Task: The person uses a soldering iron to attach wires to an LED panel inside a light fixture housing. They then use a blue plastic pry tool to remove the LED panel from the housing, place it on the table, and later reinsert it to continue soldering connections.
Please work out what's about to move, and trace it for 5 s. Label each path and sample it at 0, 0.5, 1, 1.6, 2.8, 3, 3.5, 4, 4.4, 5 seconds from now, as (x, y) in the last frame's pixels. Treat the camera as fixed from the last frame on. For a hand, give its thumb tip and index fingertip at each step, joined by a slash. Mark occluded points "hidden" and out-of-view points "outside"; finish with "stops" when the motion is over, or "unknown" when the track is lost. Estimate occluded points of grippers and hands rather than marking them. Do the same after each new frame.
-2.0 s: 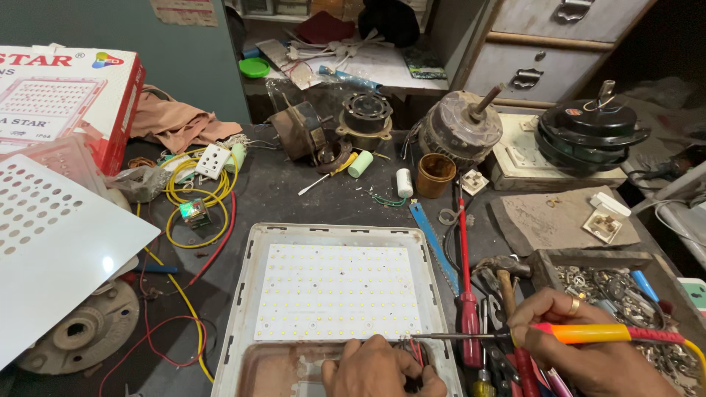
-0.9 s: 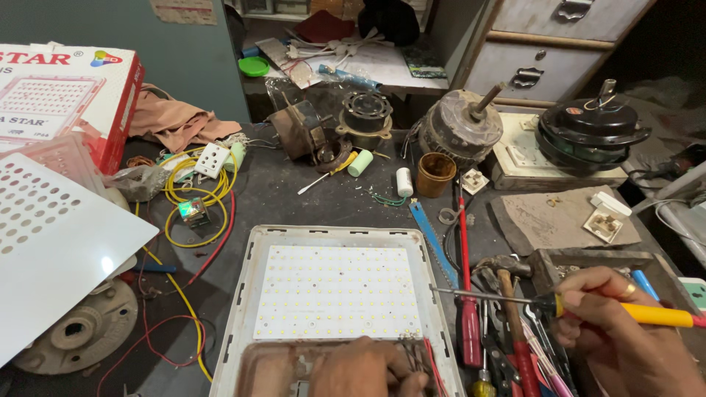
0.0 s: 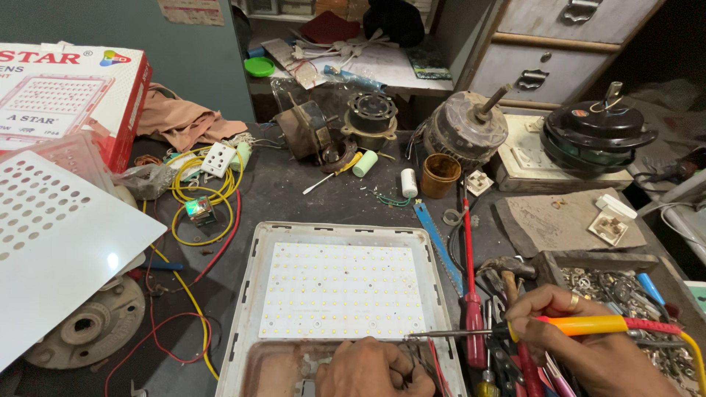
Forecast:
yellow and red soldering iron: (541, 329) (542, 334) (541, 335) (535, 334) (554, 322) (557, 323) (557, 321) (556, 326) (539, 330) (537, 331)
LED driver with wires: (415, 362) (415, 363) (415, 363) (416, 363) (419, 363) (417, 365) (409, 369) (403, 369) stops
left hand: (419, 382)/(404, 384) (418, 381)/(404, 387) (413, 379)/(401, 383) (412, 377)/(400, 376) (443, 380)/(421, 377) (431, 376)/(420, 374) (422, 361)/(406, 364) (421, 365)/(401, 371) (415, 364)/(392, 368) (412, 369)/(392, 371)
right hand: (521, 330)/(523, 322) (516, 336)/(524, 328) (514, 343)/(523, 329) (519, 344)/(525, 336) (541, 315)/(543, 311) (541, 316)/(545, 310) (545, 320)/(545, 311) (541, 327)/(543, 316) (517, 335)/(522, 325) (515, 337)/(520, 325)

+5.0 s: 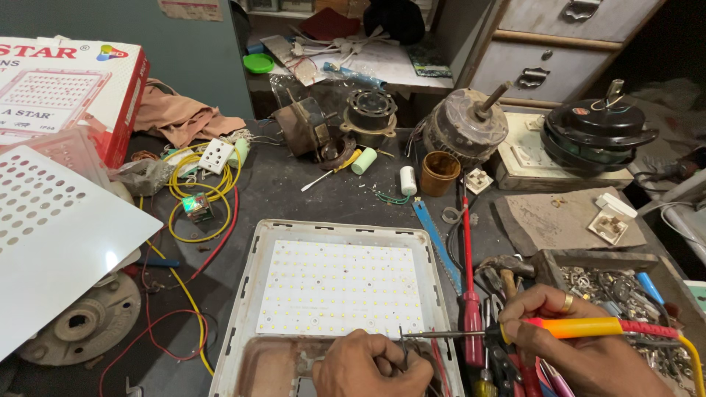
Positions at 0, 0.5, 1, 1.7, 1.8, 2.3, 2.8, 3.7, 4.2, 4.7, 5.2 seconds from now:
yellow and red soldering iron: (535, 329) (539, 333) (543, 330) (657, 279) (667, 283) (661, 290) (635, 289) (639, 306) (616, 299) (627, 312) (627, 312)
LED driver with wires: (397, 367) (398, 368) (397, 366) (387, 379) (376, 384) (377, 376) stops
left hand: (410, 367)/(390, 369) (410, 367)/(392, 369) (414, 357)/(392, 366) (392, 373)/(402, 353) (376, 387)/(380, 361) (385, 379)/(380, 359) (343, 349)/(314, 272) (335, 335)/(293, 269) (309, 336)/(255, 258) (290, 348)/(228, 303) (267, 355)/(239, 306)
right hand: (513, 335)/(518, 324) (511, 342)/(521, 329) (516, 341)/(523, 332) (693, 282)/(660, 291) (703, 287)/(669, 290) (695, 294)/(693, 332) (675, 293)/(632, 297) (685, 323)/(650, 311) (588, 302)/(587, 287) (436, 363)/(437, 314) (426, 347)/(436, 313)

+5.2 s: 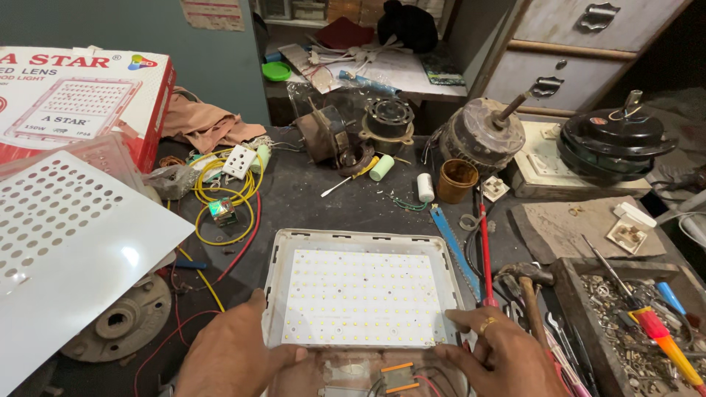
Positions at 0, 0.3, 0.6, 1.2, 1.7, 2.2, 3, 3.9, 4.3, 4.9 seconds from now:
flood light housing with LED panel: (363, 331) (365, 335) (368, 331) (370, 334) (367, 333) (367, 331) (361, 324) (361, 319) (345, 315) (346, 319)
blue hacksaw blade pry tool: (456, 253) (456, 253) (456, 253) (456, 253) (456, 253) (456, 253) (465, 285) (467, 294) (458, 279) (461, 291)
long red screwdriver: (489, 290) (489, 290) (489, 290) (489, 290) (489, 290) (489, 290) (489, 290) (498, 269) (497, 264) (493, 277)
left hand: (291, 357)/(262, 309) (291, 357)/(260, 305) (295, 349)/(272, 311) (326, 340)/(290, 282) (329, 352)/(253, 269) (329, 352)/(250, 274) (322, 341)/(247, 268) (320, 335)/(251, 264) (304, 332)/(239, 265) (440, 383)/(420, 354)
right hand: (446, 353)/(455, 319) (446, 342)/(458, 318) (441, 360)/(456, 326) (456, 327)/(453, 325) (536, 329)/(546, 331) (488, 318)/(483, 285) (473, 307)/(487, 281) (482, 298)/(484, 292) (481, 292)/(488, 291) (466, 299)/(482, 301)

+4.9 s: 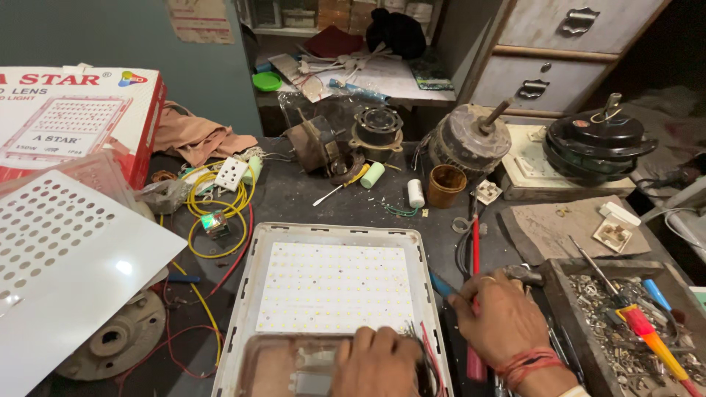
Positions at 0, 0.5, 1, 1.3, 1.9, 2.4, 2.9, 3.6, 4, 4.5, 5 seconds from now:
flood light housing with LED panel: (334, 322) (339, 320) (347, 323) (350, 325) (325, 323) (325, 322) (331, 320) (330, 327) (329, 328) (335, 329) (336, 326)
blue hacksaw blade pry tool: (447, 290) (472, 297) (488, 302) (478, 297) (471, 248) (468, 259) (476, 371) (463, 368) (450, 348) (474, 367) (465, 364)
long red screwdriver: (475, 276) (495, 272) (517, 274) (508, 271) (497, 283) (484, 298) stops
LED driver with wires: (381, 369) (374, 374) (367, 379) (362, 382) (337, 379) (358, 376) stops
left hand: (428, 382)/(408, 354) (426, 372)/(421, 372) (435, 385)/(423, 387) (430, 367)/(418, 375) (410, 358)/(402, 367) (416, 345)/(411, 349) (445, 366)/(435, 359) (267, 271)/(207, 255) (253, 268)/(225, 255) (253, 267)/(234, 247) (256, 266)/(241, 246)
right hand: (451, 298)/(467, 300) (486, 295)/(497, 304) (515, 301)/(521, 295) (505, 306)/(515, 303) (486, 274)/(499, 269) (499, 273)/(498, 263) (512, 392)/(507, 372) (495, 396)/(499, 383) (471, 377)/(467, 348) (504, 387)/(492, 366) (478, 389)/(473, 363)

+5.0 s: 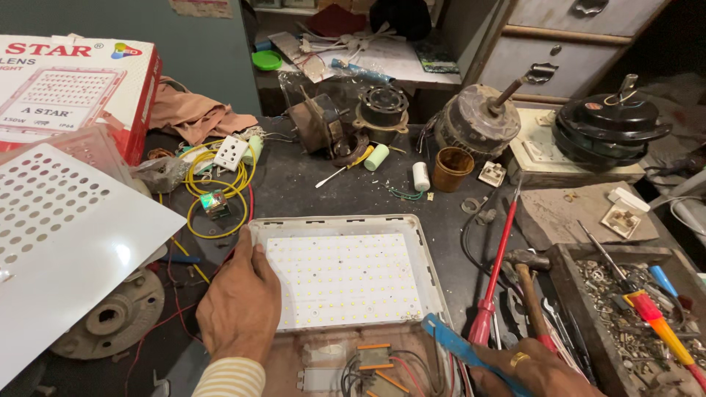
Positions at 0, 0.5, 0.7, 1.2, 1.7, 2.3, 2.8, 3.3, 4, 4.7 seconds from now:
blue hacksaw blade pry tool: (469, 354) (462, 350) (452, 357) (469, 370) (465, 368) (466, 364) (463, 363) (450, 358) (466, 337) (466, 343)
right hand: (481, 378)/(476, 353) (472, 364)/(476, 346) (466, 380)/(467, 354) (471, 386)/(465, 362) (470, 383)/(462, 353) (464, 376)/(469, 362) (459, 373)/(465, 356) (449, 362)/(468, 353) (462, 347)/(461, 327) (457, 359)/(454, 337)

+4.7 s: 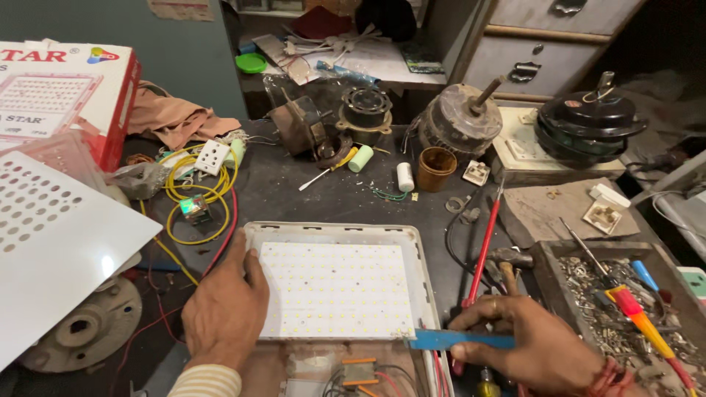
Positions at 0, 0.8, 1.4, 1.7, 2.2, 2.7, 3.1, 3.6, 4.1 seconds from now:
flood light housing with LED panel: (331, 320) (338, 324) (343, 327) stops
blue hacksaw blade pry tool: (461, 341) (466, 350) (471, 356) (466, 361) (457, 360) (458, 346) (449, 334) (437, 342) (442, 353)
left hand: (257, 257)/(243, 235) (266, 256)/(256, 232) stops
right hand: (452, 358)/(449, 335) (463, 369)/(460, 346) (466, 378)/(472, 344) (462, 381)/(469, 359) (451, 374)/(467, 349) (446, 360)/(458, 347) (439, 352)/(458, 330) (440, 354)/(445, 342) (443, 337)/(490, 372)

